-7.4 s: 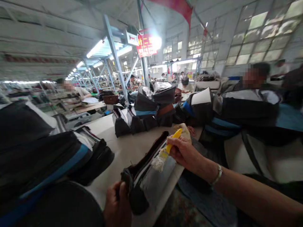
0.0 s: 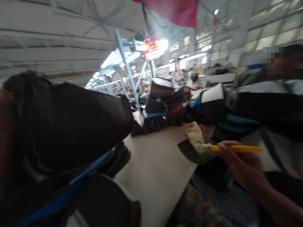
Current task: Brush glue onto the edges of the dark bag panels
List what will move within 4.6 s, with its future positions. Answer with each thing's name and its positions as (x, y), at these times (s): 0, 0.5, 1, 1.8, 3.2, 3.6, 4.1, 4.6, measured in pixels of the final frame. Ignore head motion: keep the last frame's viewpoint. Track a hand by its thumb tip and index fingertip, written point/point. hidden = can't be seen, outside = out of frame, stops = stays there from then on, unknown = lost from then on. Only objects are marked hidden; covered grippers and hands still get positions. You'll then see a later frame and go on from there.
yellow-handled glue brush: hidden (210, 135) (203, 136) (210, 140) (182, 138) (173, 138) (175, 139) (169, 134)
dark bag with blue stripe: hidden (160, 142) (156, 148) (153, 150) (158, 154) stops

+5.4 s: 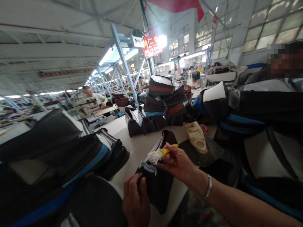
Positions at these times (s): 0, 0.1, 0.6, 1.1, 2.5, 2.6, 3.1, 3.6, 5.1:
yellow-handled glue brush: (163, 152) (162, 153) (175, 140) (161, 152) (173, 164) (168, 164) (180, 154) (167, 145) (159, 157)
dark bag with blue stripe: (159, 173) (158, 175) (162, 173) (162, 178) (151, 165) (152, 167) (154, 165) (154, 163) (147, 162)
left hand: (144, 182)/(141, 177) (153, 188)/(144, 177) (150, 166)/(149, 161) (148, 164)/(146, 158) (158, 177)/(158, 175) (157, 176)/(158, 175) (155, 175)/(154, 172) (163, 173)/(165, 171) (143, 179)/(138, 175)
right hand: (167, 145)/(170, 152) (166, 145)/(167, 152) (171, 138)/(171, 141) (157, 155)/(155, 157) (169, 165)/(168, 166) (166, 165)/(164, 167) (173, 156)/(172, 159) (161, 151)/(167, 155) (163, 148)/(164, 154)

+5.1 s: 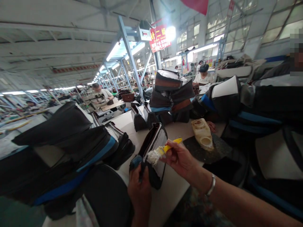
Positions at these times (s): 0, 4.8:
dark bag with blue stripe: (151, 153) (180, 70)
dark bag with blue stripe: (56, 123) (156, 143)
left hand: (147, 169)/(143, 165) (167, 161)/(168, 160)

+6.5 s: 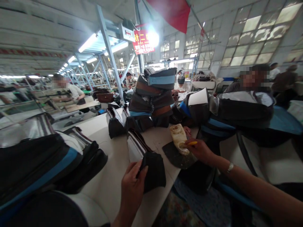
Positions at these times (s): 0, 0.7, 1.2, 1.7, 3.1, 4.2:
yellow-handled glue brush: (190, 144) (173, 150) (155, 138) (157, 138) (175, 142) (181, 135)
dark bag with blue stripe: (145, 161) (146, 161) (146, 161) (148, 161) (143, 181) (138, 181)
left hand: (146, 167)/(146, 162) (149, 163)/(151, 159) (152, 166)/(153, 161) (157, 169)/(159, 165) (134, 171)/(132, 163) (119, 165)/(115, 158)
right hand: (185, 145)/(185, 147) (170, 156)/(172, 156) (147, 144)/(151, 145) (152, 149)/(158, 149) (165, 145)/(164, 147) (171, 136)/(170, 137)

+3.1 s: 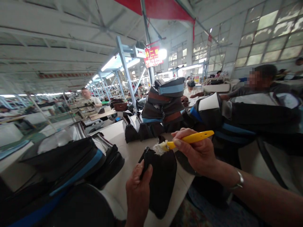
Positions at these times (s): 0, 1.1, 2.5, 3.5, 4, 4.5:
yellow-handled glue brush: (184, 140) (189, 135) (180, 161) (176, 154) (174, 149) (170, 153)
dark bag with blue stripe: (159, 177) (155, 176) (149, 167) (153, 168) (152, 169) (154, 172)
left hand: (151, 167)/(149, 161) (139, 160)/(135, 155) (165, 173)/(164, 171) (162, 176)/(162, 173) (161, 178)/(162, 173) (164, 179)/(167, 176)
right hand: (176, 142)/(175, 144) (181, 136)/(180, 136) (176, 163)/(175, 162) (168, 158)/(170, 161) (167, 153)/(169, 155) (164, 159)/(170, 163)

